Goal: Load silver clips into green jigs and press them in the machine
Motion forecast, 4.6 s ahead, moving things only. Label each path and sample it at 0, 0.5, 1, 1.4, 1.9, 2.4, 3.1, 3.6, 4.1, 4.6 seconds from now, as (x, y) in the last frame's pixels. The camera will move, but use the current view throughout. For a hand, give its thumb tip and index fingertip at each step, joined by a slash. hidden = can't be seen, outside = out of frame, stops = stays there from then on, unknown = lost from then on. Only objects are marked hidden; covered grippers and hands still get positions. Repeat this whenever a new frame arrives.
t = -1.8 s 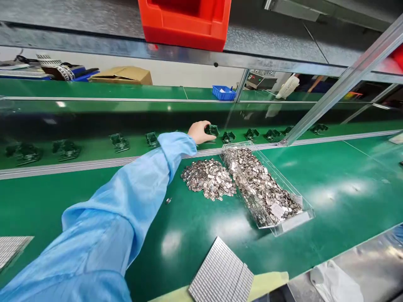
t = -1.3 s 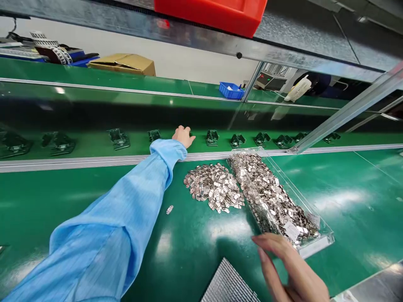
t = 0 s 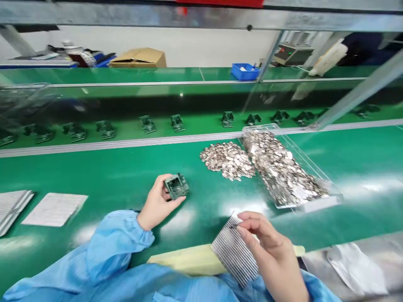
green plastic jig: (177, 186) (238, 234) (240, 238) (245, 249) (245, 255) (250, 270) (267, 231) (268, 230) (273, 241) (273, 250)
left hand: (183, 195)/(175, 177) (240, 247)/(242, 223) (235, 238)/(239, 225) (240, 249)/(245, 234) (244, 256)/(248, 243) (249, 268)/(256, 257) (261, 232)/(268, 218) (265, 233)/(266, 216) (264, 240)/(269, 227) (265, 248)/(269, 232)
right hand: (239, 226)/(237, 230) (246, 239)/(242, 242) (246, 238)/(247, 242) (250, 249)/(252, 254) (249, 257)/(255, 267) (253, 270)/(260, 280) (253, 271)/(239, 275) (272, 276)/(265, 268) (274, 243)/(272, 245) (280, 252)/(286, 248)

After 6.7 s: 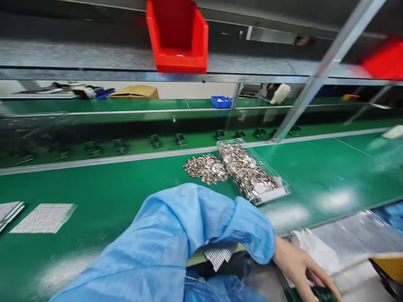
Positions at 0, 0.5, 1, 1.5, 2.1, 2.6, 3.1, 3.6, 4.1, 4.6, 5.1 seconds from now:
green plastic jig: (312, 295) (250, 144) (215, 137) stops
green plastic jig: (181, 140) (181, 140) (181, 140) (185, 135) (169, 184) (171, 213) (197, 223) (201, 234) (200, 241) (227, 223) (243, 221)
small silver clip: hidden hidden hidden hidden (213, 197) (212, 227) (203, 229) hidden hidden hidden hidden
left hand: outside (253, 152)/(253, 139) (206, 137)/(201, 126) (191, 141)/(183, 132) (175, 187)/(174, 174) (167, 234)/(169, 194) (197, 239)/(196, 213) (194, 233)/(199, 219) (198, 239)/(200, 224) (228, 230)/(223, 215) (245, 229)/(238, 211)

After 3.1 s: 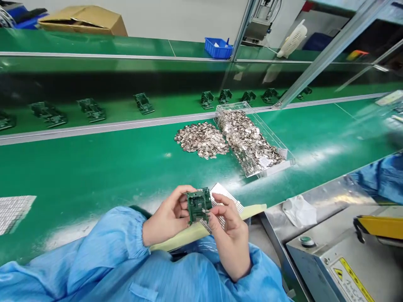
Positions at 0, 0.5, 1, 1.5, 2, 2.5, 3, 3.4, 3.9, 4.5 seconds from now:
green plastic jig: (199, 205) (203, 214) (203, 221) (233, 203) (248, 198) (248, 195) (240, 210) (244, 218) (255, 232) hidden
left hand: (201, 222)/(197, 195) (196, 215)/(200, 201) (201, 221)/(203, 207) (235, 211)/(229, 195) (252, 206)/(242, 187) (253, 203)/(241, 185) (240, 212)/(238, 199) (236, 219)/(238, 204) (251, 238)/(260, 222) unknown
right hand: (209, 213)/(208, 216) (206, 213)/(206, 218) (207, 220)/(212, 224) (243, 239)/(234, 238) (232, 231)/(220, 241) (215, 232)/(222, 247) (254, 226)/(254, 222) (247, 218)/(244, 222) (262, 261)/(286, 223) unknown

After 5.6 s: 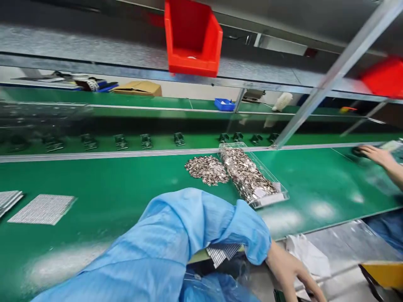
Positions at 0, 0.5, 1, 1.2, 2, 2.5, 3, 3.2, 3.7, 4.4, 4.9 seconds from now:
green plastic jig: (296, 297) (240, 145) (209, 139) stops
green plastic jig: (179, 138) (179, 138) (179, 138) (179, 138) (185, 146) (205, 193) (217, 212) (218, 216) (217, 217) (221, 234) (240, 228)
small silver clip: hidden hidden hidden hidden (218, 174) (224, 195) (227, 227) hidden hidden hidden hidden
left hand: outside (237, 150)/(237, 136) (201, 144)/(197, 136) (182, 147)/(172, 135) (191, 155)/(184, 147) (212, 210)/(204, 192) (216, 232)/(214, 206) (216, 234)/(216, 209) (213, 223)/(214, 212) (216, 238)/(221, 226) (237, 233)/(238, 218)

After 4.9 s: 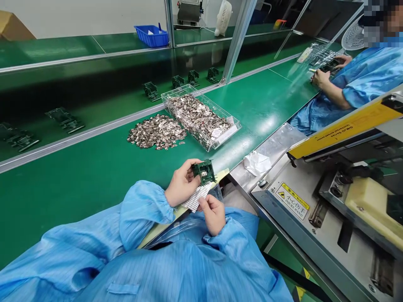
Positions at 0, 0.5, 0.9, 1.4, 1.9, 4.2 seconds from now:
green plastic jig: (203, 172) (206, 175) (203, 173) (207, 180) (218, 193) hidden
left hand: (205, 176)/(203, 163) (204, 180)/(204, 167) (203, 175)/(200, 164) (200, 184)/(204, 171) (210, 197)/(217, 182) (136, 94)/(124, 85)
right hand: (200, 197)/(198, 208) (202, 203)/(200, 213) (215, 199)/(211, 198) (206, 180)/(205, 184) (217, 209)/(234, 175) unknown

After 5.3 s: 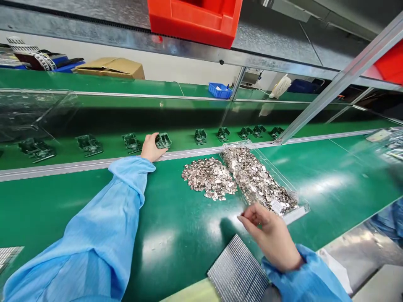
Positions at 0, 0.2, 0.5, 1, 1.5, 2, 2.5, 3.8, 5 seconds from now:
green plastic jig: (163, 141) (183, 158) (251, 256) (259, 268) (255, 270) outside outside (292, 280) hidden
small silver clip: (239, 216) (261, 241) (251, 256) hidden hidden hidden hidden hidden hidden
left hand: (170, 150)/(161, 136) (190, 168)/(179, 154) (241, 263)/(232, 231) (240, 262)/(239, 241) (239, 259)/(240, 244) outside/(262, 284) (260, 266)/(262, 247) (267, 268)/(272, 249) unknown
right hand: (242, 217)/(246, 221) (263, 245)/(262, 241) (255, 260)/(252, 261) (242, 260)/(243, 262) (245, 263)/(250, 265) outside outside (290, 295)/(286, 289) unknown

